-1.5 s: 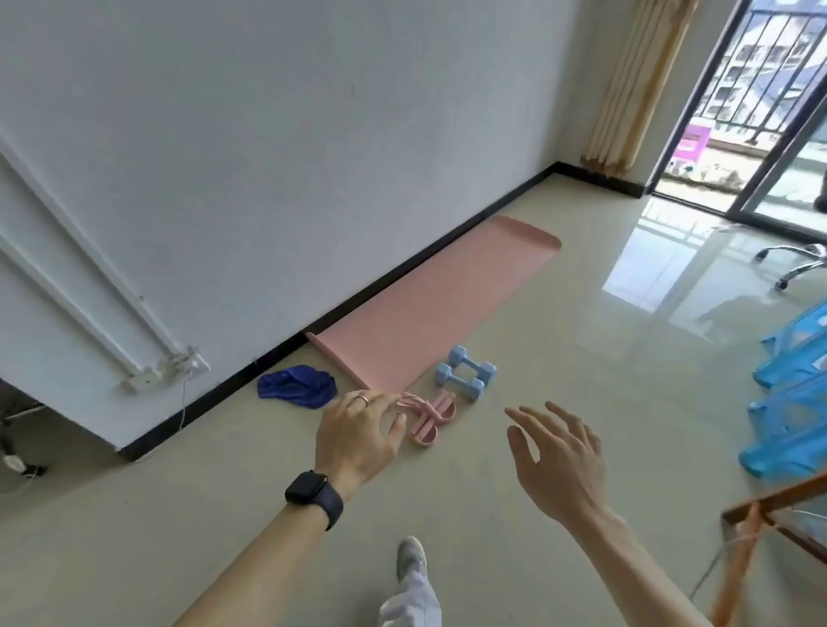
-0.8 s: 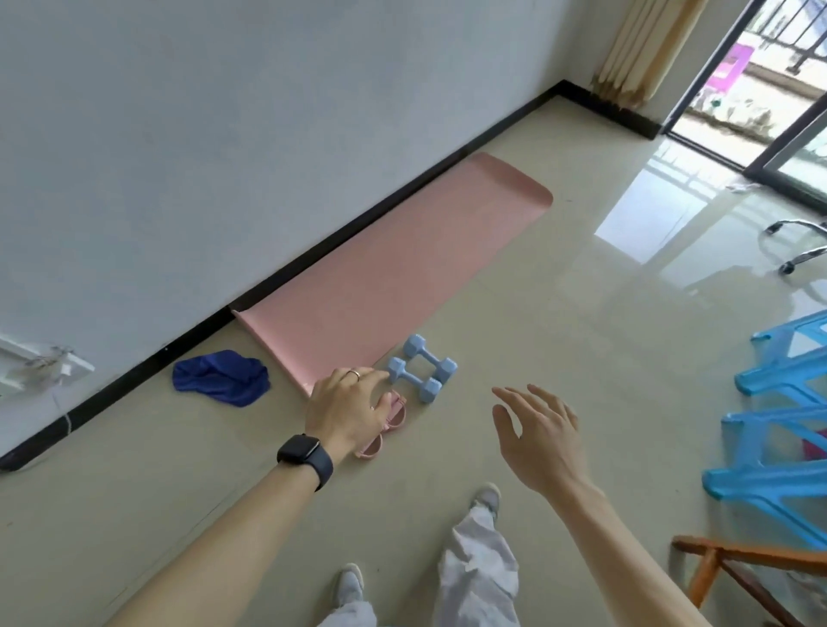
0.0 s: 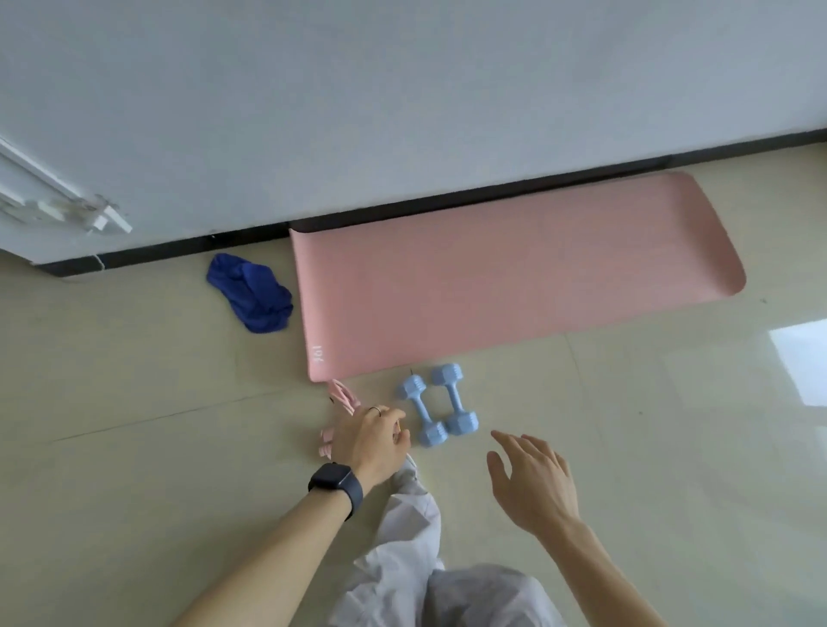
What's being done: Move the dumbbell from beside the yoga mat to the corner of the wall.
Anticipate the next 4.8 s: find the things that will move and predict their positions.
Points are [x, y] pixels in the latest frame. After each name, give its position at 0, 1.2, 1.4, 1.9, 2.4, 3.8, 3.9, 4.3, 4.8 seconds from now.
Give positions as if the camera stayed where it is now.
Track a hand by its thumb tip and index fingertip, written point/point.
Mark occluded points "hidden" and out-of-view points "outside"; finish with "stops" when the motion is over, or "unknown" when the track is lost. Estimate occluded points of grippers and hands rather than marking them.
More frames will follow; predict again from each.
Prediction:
light blue dumbbell: [423, 411] [421, 410] [420, 411] [433, 407] [520, 354] outside outside outside outside
light blue dumbbell: [455, 398] [454, 398] [457, 399] [501, 398] [668, 386] outside outside outside outside
left hand: [405, 428]/[405, 420] [422, 401]/[420, 404] [423, 402]/[420, 404] [442, 393]/[438, 395] [538, 336]/[525, 347] outside outside outside outside
right hand: [496, 449]/[496, 425] [447, 391]/[449, 393] [449, 392]/[452, 391] [490, 394]/[494, 392] [647, 366]/[649, 362] outside outside outside outside

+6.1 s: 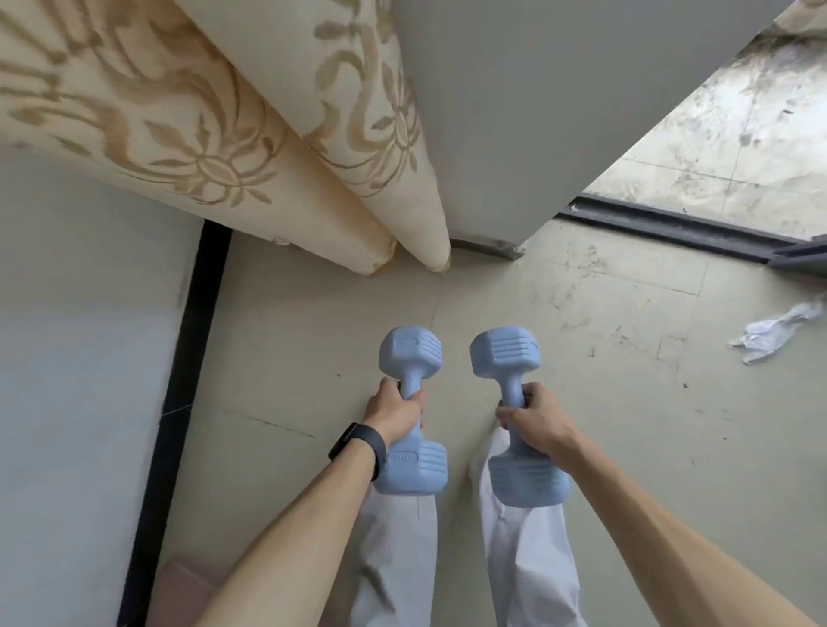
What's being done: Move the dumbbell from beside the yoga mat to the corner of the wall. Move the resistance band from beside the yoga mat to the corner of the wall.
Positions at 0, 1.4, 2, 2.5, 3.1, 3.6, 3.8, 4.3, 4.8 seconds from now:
light blue dumbbell: [410, 408] [452, 293] [453, 292] [450, 294] [445, 292] [443, 296] [443, 296] [443, 296] hidden
light blue dumbbell: [516, 414] [497, 303] [497, 302] [495, 305] [486, 299] [484, 305] [484, 305] [484, 305] hidden
left hand: [421, 396]/[412, 404] [458, 309]/[453, 294] [449, 343]/[440, 321] [456, 296]/[444, 290] [440, 333]/[438, 314] [428, 418]/[431, 368] outside/[302, 424] unknown
right hand: [504, 417]/[508, 417] [491, 325]/[493, 301] [490, 331]/[509, 328] [489, 308]/[497, 305] [474, 334]/[491, 317] [548, 502]/[528, 433] unknown

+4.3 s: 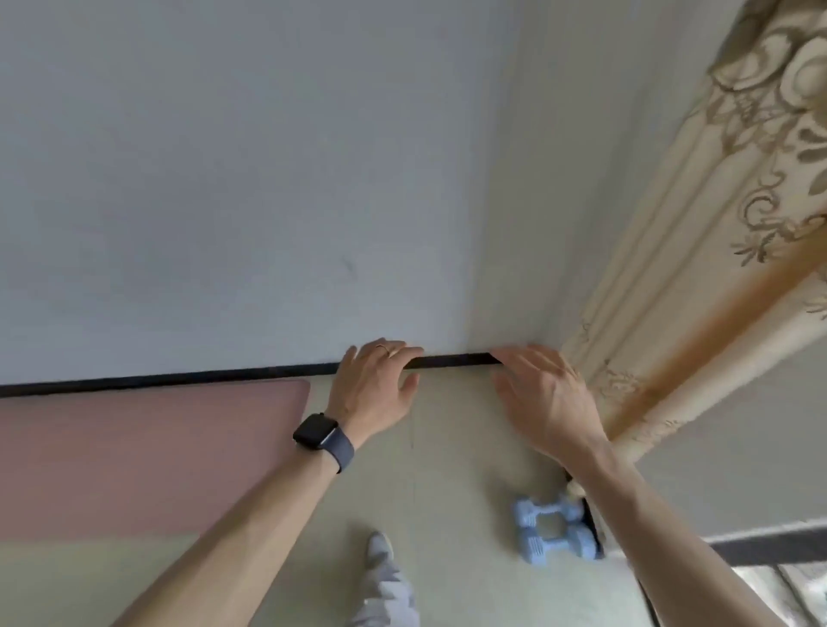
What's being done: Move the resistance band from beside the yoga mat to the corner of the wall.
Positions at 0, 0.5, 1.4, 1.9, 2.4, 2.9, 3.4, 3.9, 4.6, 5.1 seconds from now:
left hand: [415, 371]/[420, 345] outside outside outside outside outside outside outside outside outside
right hand: [501, 371]/[495, 350] outside outside outside outside outside outside outside outside outside

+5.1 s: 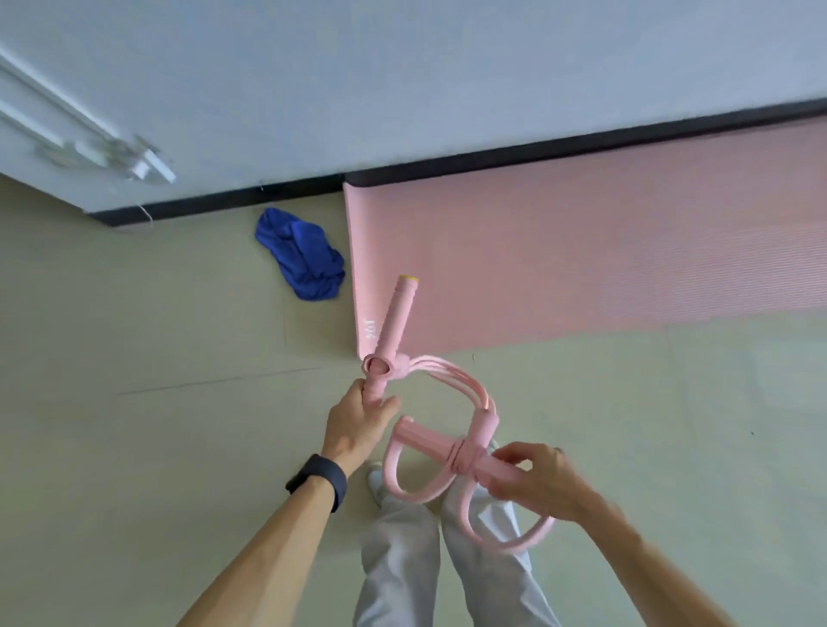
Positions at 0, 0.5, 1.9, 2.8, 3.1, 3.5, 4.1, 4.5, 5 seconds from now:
pink pedal resistance band: [446, 420] [638, 472] outside outside outside outside outside outside outside
left hand: [395, 398]/[384, 404] [644, 545]/[594, 441] outside outside outside outside outside outside outside
right hand: [495, 492]/[487, 471] outside outside outside outside outside outside outside outside

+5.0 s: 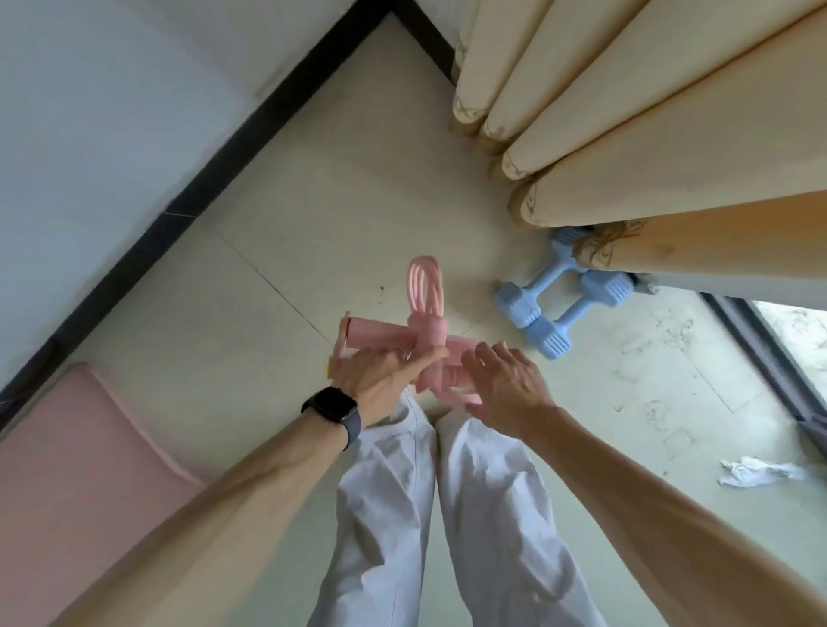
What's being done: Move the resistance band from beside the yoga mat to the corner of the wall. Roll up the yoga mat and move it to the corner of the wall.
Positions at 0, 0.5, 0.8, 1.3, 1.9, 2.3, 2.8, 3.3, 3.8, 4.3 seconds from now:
pink pedal resistance band: [426, 345] [442, 290] [496, 221] [479, 222] [486, 227] [486, 227] [486, 227] hidden hidden hidden
left hand: [393, 370]/[451, 335] [387, 300]/[403, 295] [454, 215]/[458, 213] [421, 225]/[430, 227] [418, 272]/[435, 245] [302, 377]/[328, 311] unknown
right hand: [470, 417]/[474, 371] [473, 339]/[478, 321] [511, 282]/[513, 261] [492, 281]/[493, 271] [474, 319]/[494, 289] [499, 458]/[527, 369] unknown

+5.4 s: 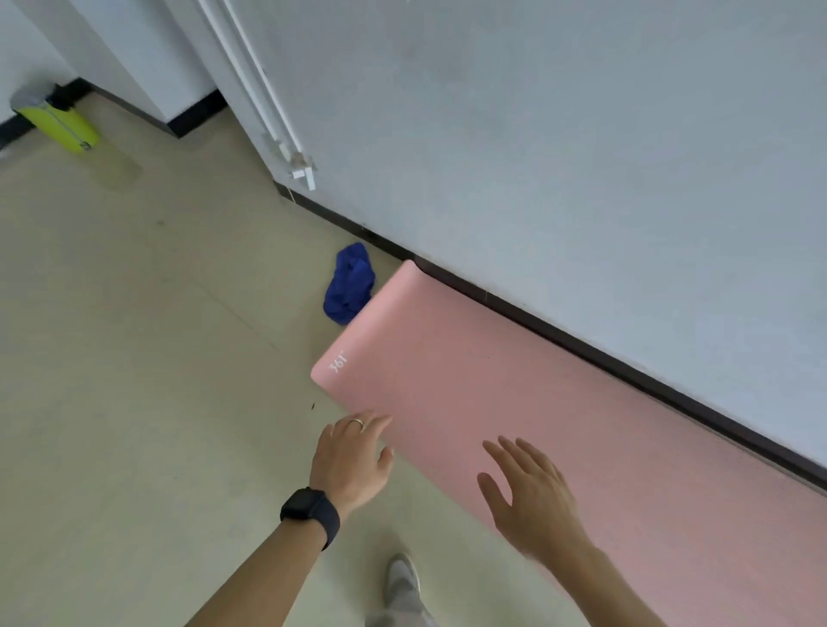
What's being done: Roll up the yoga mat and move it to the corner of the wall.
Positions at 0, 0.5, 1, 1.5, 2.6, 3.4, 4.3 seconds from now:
pink yoga mat: [581, 452] [581, 452] [449, 383] [445, 385] [438, 373] [428, 378] [448, 394]
left hand: [387, 449]/[388, 419] [362, 425]/[355, 404] [334, 379]/[317, 356] [369, 400]/[366, 401] [347, 373]/[350, 347] [375, 394]/[367, 372] [395, 398]/[383, 373]
right hand: [486, 471]/[485, 436] [410, 437]/[416, 418] [398, 433]/[405, 409] [400, 403]/[412, 393] [392, 399]/[400, 374] [390, 357]/[410, 336] [414, 375]/[432, 369]

